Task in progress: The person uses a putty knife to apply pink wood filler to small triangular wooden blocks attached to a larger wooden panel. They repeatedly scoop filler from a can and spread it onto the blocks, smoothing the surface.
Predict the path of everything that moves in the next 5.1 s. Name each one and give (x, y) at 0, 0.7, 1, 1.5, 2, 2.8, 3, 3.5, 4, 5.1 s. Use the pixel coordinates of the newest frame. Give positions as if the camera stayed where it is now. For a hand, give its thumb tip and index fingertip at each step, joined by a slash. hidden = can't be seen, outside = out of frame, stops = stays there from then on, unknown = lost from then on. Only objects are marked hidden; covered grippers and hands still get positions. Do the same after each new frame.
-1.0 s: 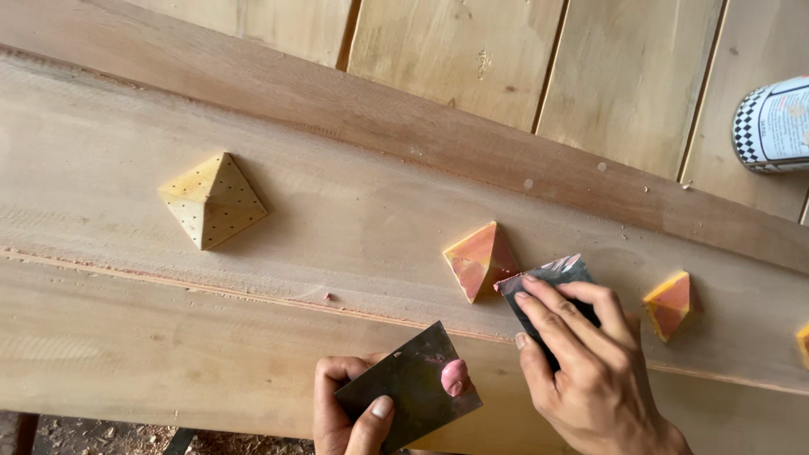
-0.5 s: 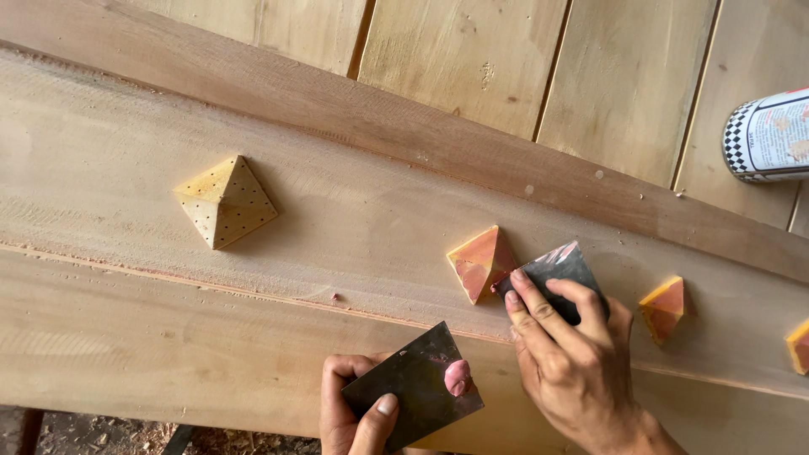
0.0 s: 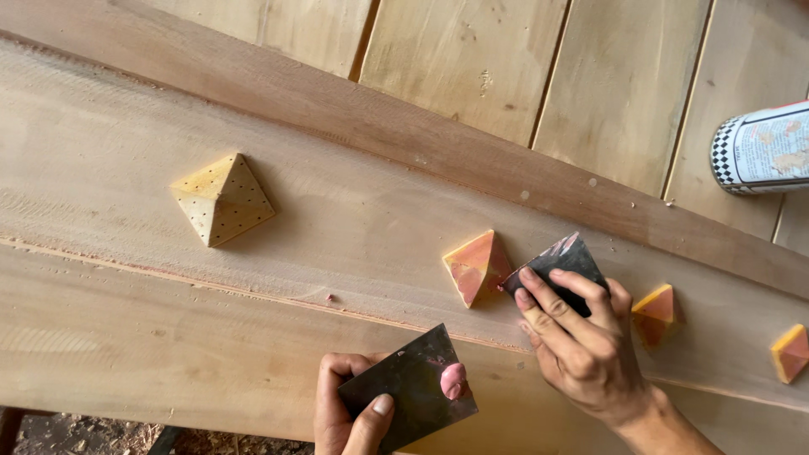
dark metal scraper plate with a blob of pink filler: (411, 388) (407, 383) (411, 381) (415, 387) (419, 388) (417, 388) (423, 386) (416, 385) (430, 387) (435, 387)
dark metal putty scraper with a pink-smeared edge: (559, 278) (556, 275) (549, 285) (558, 274) (571, 276) (570, 280) (558, 279) (558, 297) (550, 290) (544, 307)
left hand: (384, 395)/(370, 375) (380, 396)/(365, 369) (382, 391)/(370, 366) (386, 397)/(373, 369) (388, 397)/(378, 369) (387, 396)/(376, 366) (393, 397)/(382, 365) (387, 397)/(371, 365) (402, 397)/(389, 365) (409, 394)/(393, 362)
right hand: (528, 320)/(519, 290) (525, 323)/(520, 288) (515, 332)/(506, 295) (526, 319)/(514, 294) (547, 321)/(531, 294) (542, 331)/(530, 297) (528, 327)/(523, 294) (537, 348)/(526, 308) (525, 339)/(505, 310) (528, 338)/(517, 295)

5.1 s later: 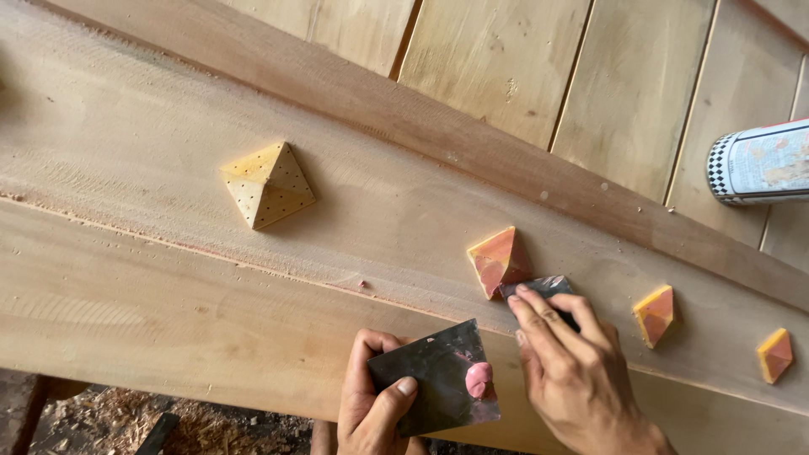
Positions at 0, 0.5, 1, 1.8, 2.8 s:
dark metal scraper plate with a blob of pink filler: (436, 379) (431, 388) (429, 389) (416, 388) outside
dark metal putty scraper with a pink-smeared edge: (544, 303) (551, 295) (563, 283) (539, 296) outside
left hand: (411, 386)/(395, 354) (403, 393)/(398, 365) (405, 396)/(398, 362) (387, 391)/(377, 362) outside
right hand: (527, 334)/(517, 292) (523, 342)/(516, 307) (540, 335)/(522, 303) (520, 337)/(511, 296) outside

